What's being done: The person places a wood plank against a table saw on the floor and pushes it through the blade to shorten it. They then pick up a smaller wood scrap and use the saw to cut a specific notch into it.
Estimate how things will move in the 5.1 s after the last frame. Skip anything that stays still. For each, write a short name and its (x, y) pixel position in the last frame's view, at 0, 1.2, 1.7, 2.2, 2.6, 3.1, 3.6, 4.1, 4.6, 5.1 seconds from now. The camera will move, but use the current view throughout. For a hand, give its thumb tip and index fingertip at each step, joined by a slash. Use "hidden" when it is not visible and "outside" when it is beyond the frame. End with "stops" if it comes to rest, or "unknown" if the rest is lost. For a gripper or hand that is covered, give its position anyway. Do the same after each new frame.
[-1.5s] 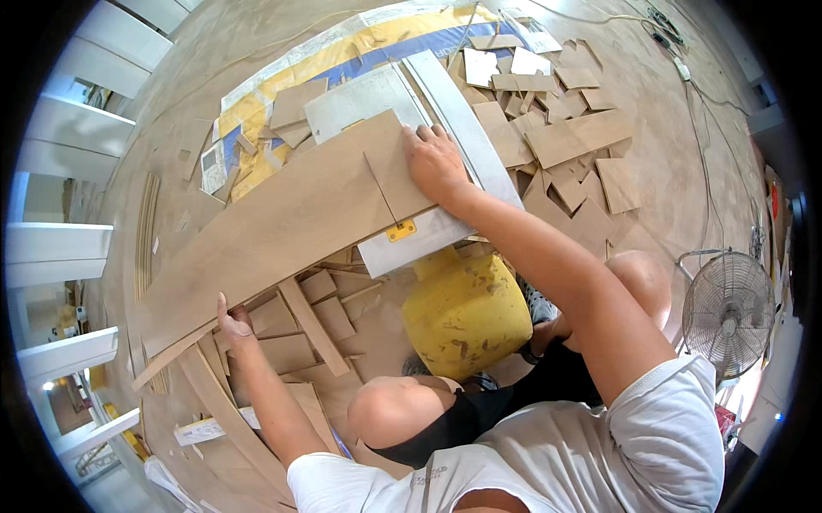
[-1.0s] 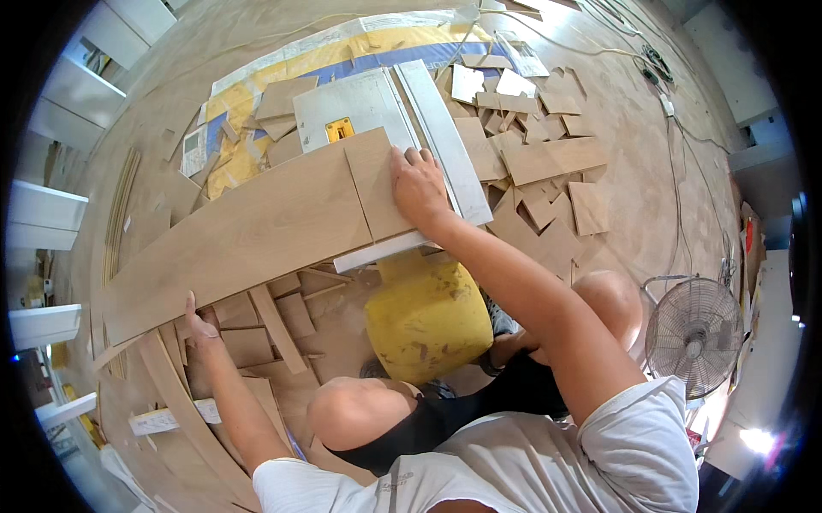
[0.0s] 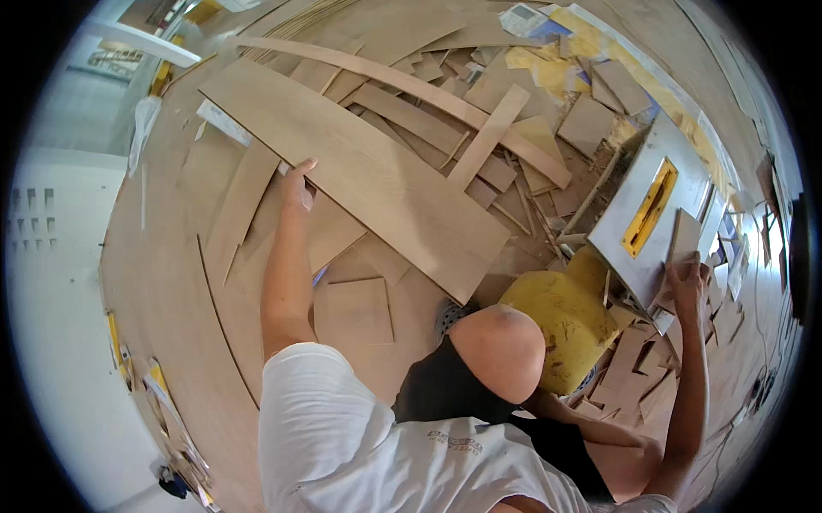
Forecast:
long wide wood plank: (353, 169) (329, 198) (356, 191) (374, 184) stops
short wood offcut: (685, 244) (698, 200) (693, 181) (675, 156) (672, 154) (668, 153) (663, 166) (654, 187) (646, 212) (646, 231)
short narrow wood strip: hidden hidden hidden hidden hidden hidden hidden hidden (635, 198) (625, 213)
left hand: (317, 158)/(312, 154) (303, 237)/(316, 244) (326, 156)/(329, 166) (625, 106)/(620, 101) (662, 138)/(662, 122) (657, 139)/(659, 123) (649, 151)/(652, 133) (640, 175)/(645, 154) (627, 197)/(635, 174) (616, 214)/(624, 190)
right hand: (672, 268)/(699, 251) (696, 231)/(706, 207) (701, 179)/(706, 177) (690, 153)/(695, 144) (693, 163)/(699, 156) (689, 164)/(690, 158) (682, 177)/(686, 169) (669, 201)/(679, 189) (658, 224)/(669, 211) (656, 243)/(667, 227)

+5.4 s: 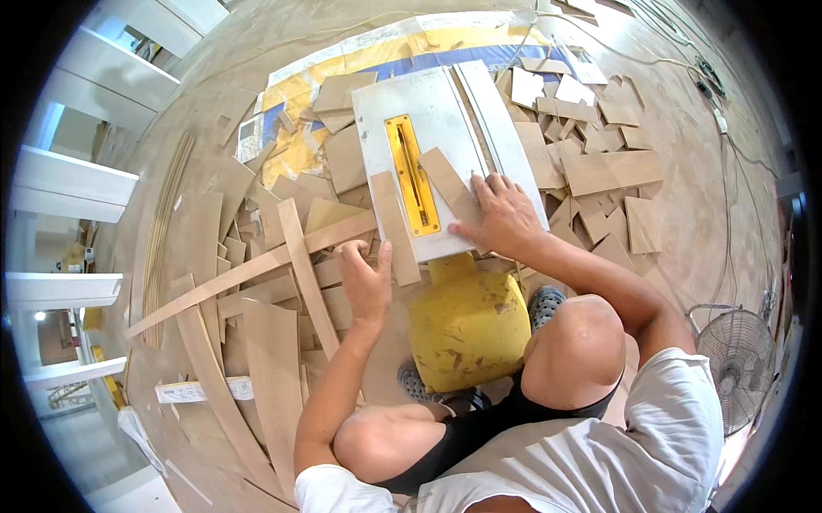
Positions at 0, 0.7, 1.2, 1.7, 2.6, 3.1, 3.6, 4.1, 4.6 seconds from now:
short wood offcut: (451, 189) (407, 236) (407, 131) (418, 121) (427, 136) (432, 154) (428, 118) (416, 124) (414, 130)
short narrow wood strip: (393, 227) (406, 240) (409, 135) (420, 126) (428, 141) (433, 159) (429, 123) (416, 129) (414, 134)
left hand: (393, 245)/(366, 243) (442, 287)/(449, 282) (314, 192)/(320, 193) (381, 144)/(374, 119) (389, 160)/(386, 139) (395, 181)/(389, 157) (327, 179)/(316, 156) (376, 148)/(360, 131) (388, 152)/(380, 132)
right hand: (467, 213)/(478, 176) (433, 276)/(443, 237) (453, 151)/(437, 117) (452, 126)/(433, 104) (462, 142)/(445, 121) (469, 160)/(451, 135) (453, 126)/(439, 101) (440, 132)/(424, 110) (439, 137)/(422, 115)

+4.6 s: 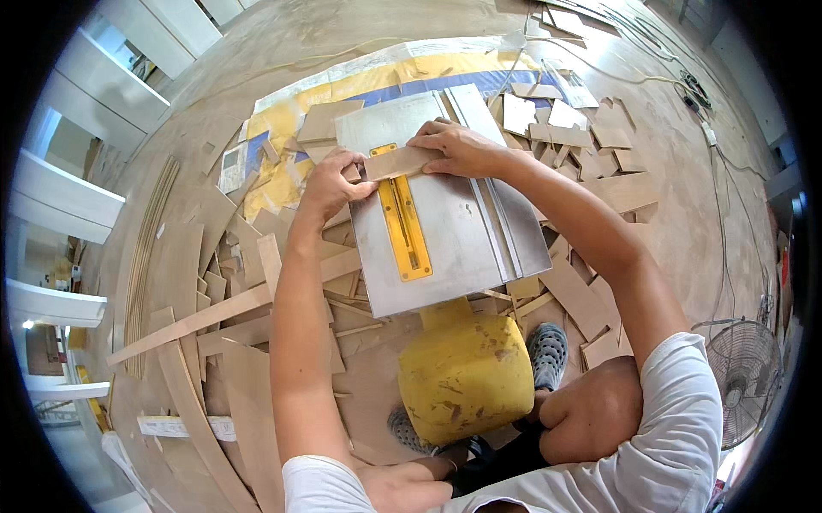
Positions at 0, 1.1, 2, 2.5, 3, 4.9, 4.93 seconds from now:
short wood offcut: (402, 162) (456, 182) (407, 155) (404, 161) (411, 184) (390, 166) (390, 168)
short narrow wood strip: (402, 167) (457, 188) (408, 160) (404, 165) (411, 189) (390, 171) (390, 172)
left hand: (374, 186)/(366, 165) (337, 353)/(323, 333) (342, 206)/(332, 186) (369, 183)/(367, 161) (377, 207)/(370, 184) (370, 185)/(363, 163) (371, 188)/(364, 165)
right hand: (429, 170)/(411, 146) (480, 189)/(458, 146) (430, 164)/(417, 140) (429, 169)/(414, 144) (437, 192)/(419, 166) (423, 170)/(407, 147) (424, 173)/(408, 150)

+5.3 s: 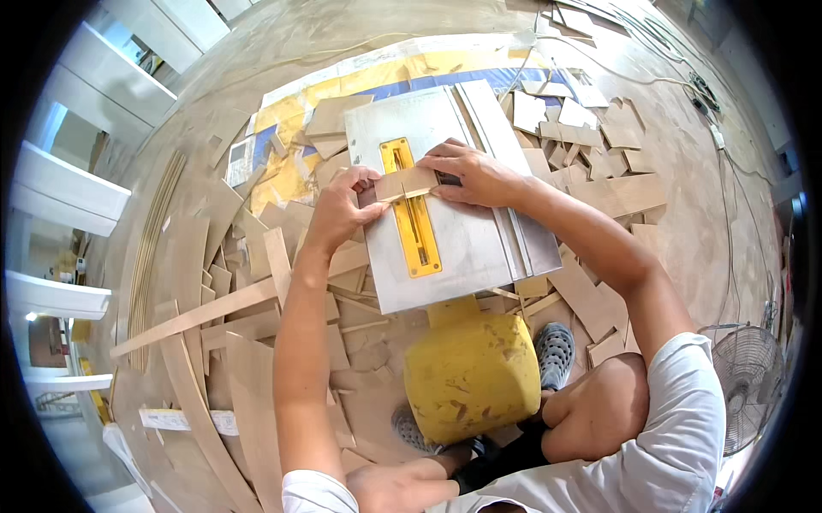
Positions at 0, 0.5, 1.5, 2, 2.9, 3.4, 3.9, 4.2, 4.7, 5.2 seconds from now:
short wood offcut: (406, 185) (414, 222) hidden hidden hidden hidden hidden hidden hidden hidden
short narrow wood strip: (406, 190) (413, 229) hidden hidden hidden hidden hidden hidden hidden hidden
bunch of small wood blocks: hidden (359, 258) (370, 437) (381, 415) (392, 419) (402, 387) (393, 392) (379, 413) (356, 450) (394, 496)
left hand: (384, 206)/(377, 179) (355, 284)/(350, 241) (366, 432)/(363, 424) (381, 414)/(373, 402) (373, 416)/(382, 409) (386, 385)/(390, 377) (378, 387)/(385, 377) (361, 405)/(368, 388) (342, 440)/(346, 416) (378, 500)/(380, 476)
right hand: (442, 192)/(423, 165) (440, 244)/(417, 199) (444, 64)/(461, 60) (363, 324)/(341, 330) (399, 370)/(375, 357) (389, 382)/(366, 369) (384, 391)/(376, 379) (366, 411)/(354, 398) (335, 450)/(316, 431) (310, 439)/(316, 434)

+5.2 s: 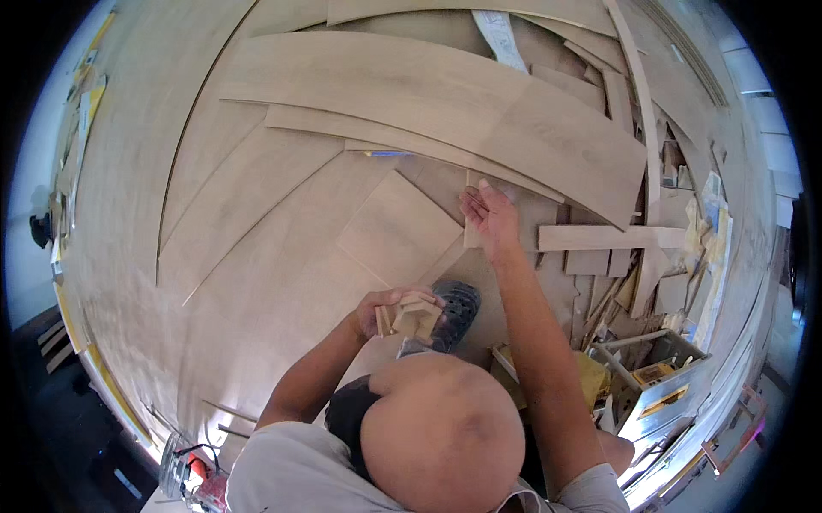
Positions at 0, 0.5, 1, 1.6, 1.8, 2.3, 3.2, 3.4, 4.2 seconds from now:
long wide wood plank: (443, 100) (445, 98) (442, 111) (488, 150) (571, 175) hidden hidden outside (693, 473)
long narrow wood plank: (405, 141) (412, 139) (389, 149) (386, 188) (435, 215) hidden hidden hidden hidden
bunch of small wood blocks: (408, 318) (422, 311) (406, 310) (362, 289) (321, 298) hidden hidden hidden hidden
left hand: (398, 292)/(436, 296) (411, 286)/(447, 290) (397, 285)/(432, 288) (328, 260)/(364, 248) (287, 262)/(321, 245) unknown
right hand: (483, 186)/(476, 185) (515, 152)/(504, 151) (462, 144)/(451, 145) (490, 185)/(485, 182) (553, 208)/(541, 200) unknown

